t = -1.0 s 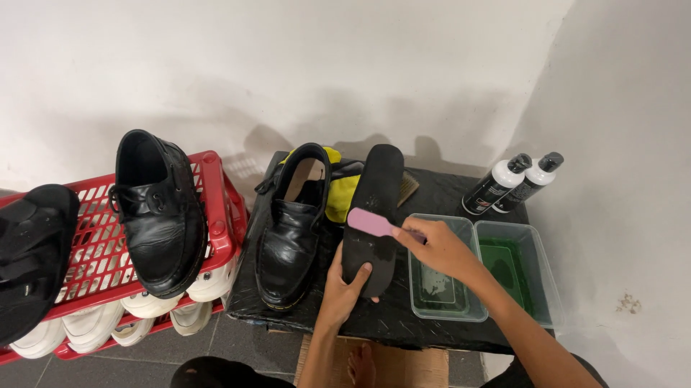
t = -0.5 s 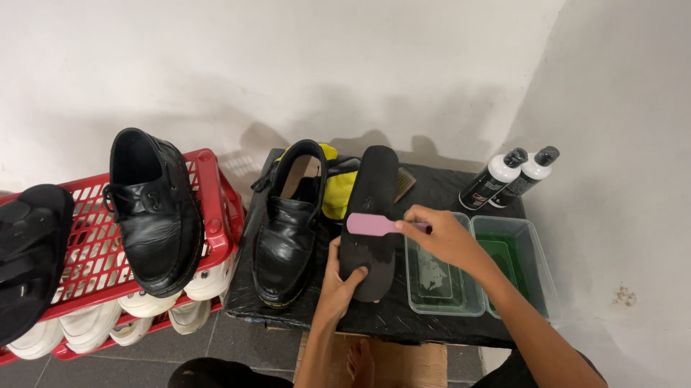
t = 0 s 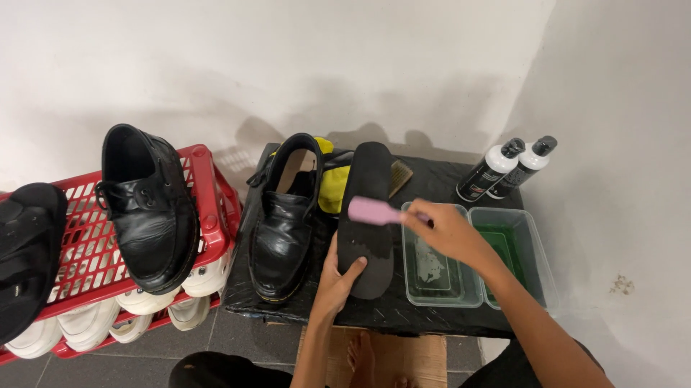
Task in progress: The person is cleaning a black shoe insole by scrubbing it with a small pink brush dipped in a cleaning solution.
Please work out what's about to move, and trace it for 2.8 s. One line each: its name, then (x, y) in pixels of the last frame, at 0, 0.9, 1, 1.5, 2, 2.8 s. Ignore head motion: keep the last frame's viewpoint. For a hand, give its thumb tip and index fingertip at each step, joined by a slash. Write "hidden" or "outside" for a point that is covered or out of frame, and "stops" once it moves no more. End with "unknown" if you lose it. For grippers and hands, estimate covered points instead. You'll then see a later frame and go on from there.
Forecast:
small pink brush: (383, 213) (383, 217) (389, 199) (381, 216) (380, 214) (389, 196)
right hand: (402, 219)/(410, 231) (397, 218)/(401, 236) (403, 204)/(406, 217) (395, 220)/(406, 235) (395, 219)/(399, 234) (403, 203)/(416, 220)

